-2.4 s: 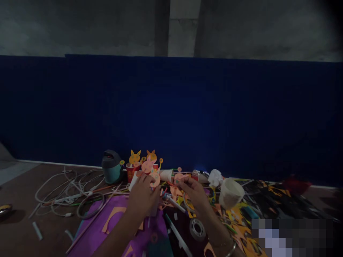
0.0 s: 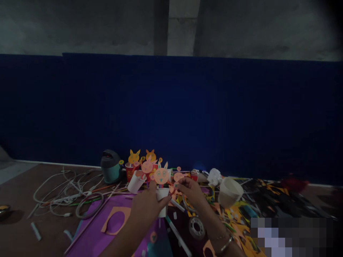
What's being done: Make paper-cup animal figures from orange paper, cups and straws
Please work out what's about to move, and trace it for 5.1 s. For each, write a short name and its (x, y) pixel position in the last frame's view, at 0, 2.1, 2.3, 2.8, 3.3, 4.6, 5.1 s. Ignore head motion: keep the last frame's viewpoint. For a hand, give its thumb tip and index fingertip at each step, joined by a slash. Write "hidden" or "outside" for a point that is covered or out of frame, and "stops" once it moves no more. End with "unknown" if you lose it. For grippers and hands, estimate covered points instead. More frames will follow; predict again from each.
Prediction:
white paper cup with orange bunny face and straws: (162, 198) (171, 188) (171, 188) (170, 189) (169, 191) (167, 205) (171, 205)
small round orange paper paw: (176, 186) (187, 172) (187, 171) (186, 173) (182, 173) hidden hidden
left hand: (168, 196)/(155, 187) (166, 185)/(154, 171) (161, 179)/(157, 173) (159, 179)/(161, 177) (161, 180)/(159, 189) (151, 219)/(157, 221) (173, 195)/(178, 182)
right hand: (176, 184)/(179, 185) (176, 183)/(171, 180) (177, 183)/(172, 180) (177, 180)/(171, 181) (175, 181)/(170, 184) (194, 194)/(193, 195) (177, 189)/(175, 189)

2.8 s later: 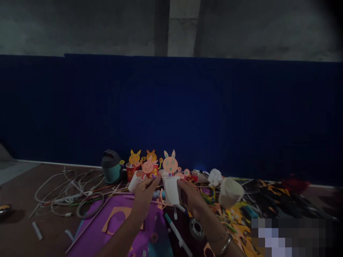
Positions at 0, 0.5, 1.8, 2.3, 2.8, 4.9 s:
white paper cup with orange bunny face and straws: (171, 188) (170, 191) (168, 204) (172, 205) (171, 205) (167, 206)
left hand: (160, 179)/(162, 177) (161, 179)/(159, 189) (152, 219)/(157, 221) (173, 195)/(179, 181) (169, 188)/(172, 190) (157, 214)/(159, 216)
right hand: (177, 180)/(172, 181) (175, 181)/(171, 184) (195, 194)/(194, 195) (177, 189)/(176, 189) (177, 191)/(174, 193) (175, 190)/(174, 194)

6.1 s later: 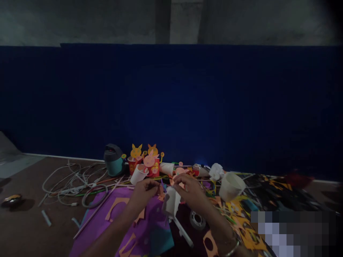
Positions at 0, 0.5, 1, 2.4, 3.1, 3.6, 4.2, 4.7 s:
small round orange paper paw: (161, 188) (166, 186) (166, 186) (170, 186) stops
left hand: (157, 188)/(160, 188) (166, 189)/(167, 179) (163, 189)/(164, 179) (170, 189)/(170, 193) (170, 189)/(170, 193) (167, 187)/(168, 192) (167, 189)/(169, 192) (166, 190)/(169, 193)
right hand: (176, 185)/(176, 188) (173, 189)/(171, 192) (171, 190)/(169, 191) (172, 183)/(173, 187) (173, 181)/(171, 187) (172, 185)/(168, 186) stops

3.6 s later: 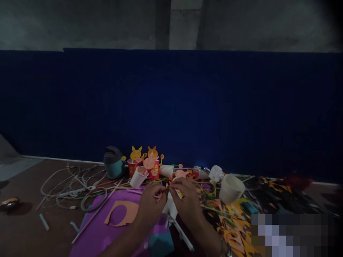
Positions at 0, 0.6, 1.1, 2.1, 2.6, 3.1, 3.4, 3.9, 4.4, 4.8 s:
white paper cup with orange bunny face and straws: (171, 206) (171, 206) (171, 206) (171, 206) (171, 206) (171, 206) (171, 206) (176, 199) (178, 201) (179, 202)
small round orange paper paw: (168, 188) (169, 188) (169, 188) (171, 189) (170, 190) (170, 188) (173, 188) (176, 181) stops
left hand: (167, 189)/(168, 195) (167, 191)/(169, 195) (166, 192)/(169, 196) (167, 191)/(169, 196) (168, 187)/(169, 195) (169, 189)/(169, 193) (167, 192)/(166, 191) (176, 209)/(168, 188) (178, 213)/(172, 186) (179, 213)/(172, 188)
right hand: (172, 187)/(168, 189) (172, 188)/(168, 189) (172, 189)/(168, 191) (176, 189)/(173, 189) (171, 191)/(172, 188) (172, 188)/(174, 188) (178, 186)/(177, 187) (179, 179)/(179, 178) (178, 181)/(178, 182) (179, 181)/(179, 182)

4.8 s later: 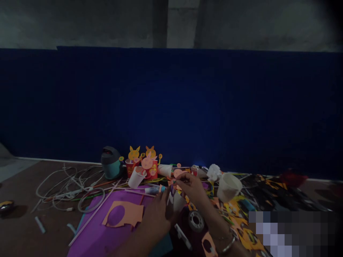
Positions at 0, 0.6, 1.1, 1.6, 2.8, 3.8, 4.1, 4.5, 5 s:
white paper cup with orange bunny face and straws: (176, 201) (177, 201) (177, 201) (178, 200) (160, 179) (161, 184) (164, 179) (165, 179) (166, 182)
small round orange paper paw: (174, 182) (175, 184) (175, 184) (175, 185) (139, 176) (139, 179) (144, 175) (145, 175) (146, 174)
left hand: (177, 212)/(171, 187) (178, 213)/(174, 188) (177, 214)/(173, 188) (177, 216)/(175, 189) (162, 184)/(158, 174) (150, 175)/(157, 170) unknown
right hand: (177, 180)/(177, 181) (174, 182)/(177, 178) (174, 182)/(175, 172) (174, 183)/(175, 187) (165, 195)/(165, 201) (166, 205)/(162, 188) (166, 189)/(165, 179) (166, 190)/(168, 181) (167, 191)/(168, 180)

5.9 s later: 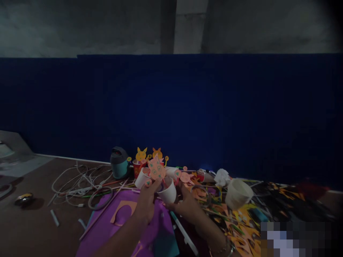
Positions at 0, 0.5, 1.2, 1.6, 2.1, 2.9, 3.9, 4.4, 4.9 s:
white paper cup with orange bunny face and straws: (166, 188) (168, 184) (166, 181) (168, 184) (167, 184) (161, 178) (162, 180) stops
small round orange paper paw: (177, 173) (180, 168) (178, 164) (184, 169) (180, 168) (170, 160) (172, 163) stops
small round orange paper paw: (148, 183) (146, 180) (144, 175) (149, 175) (146, 178) (140, 172) stops
left hand: (162, 178)/(164, 175) (170, 186)/(169, 177) (167, 182)/(168, 174) (168, 184)/(169, 177) (169, 185)/(169, 175) (165, 177)/(162, 169) stops
right hand: (167, 206)/(171, 184) (169, 198)/(171, 184) (168, 203)/(171, 208) (169, 205)/(171, 209) (172, 209)/(171, 210) (186, 199)/(184, 200) unknown

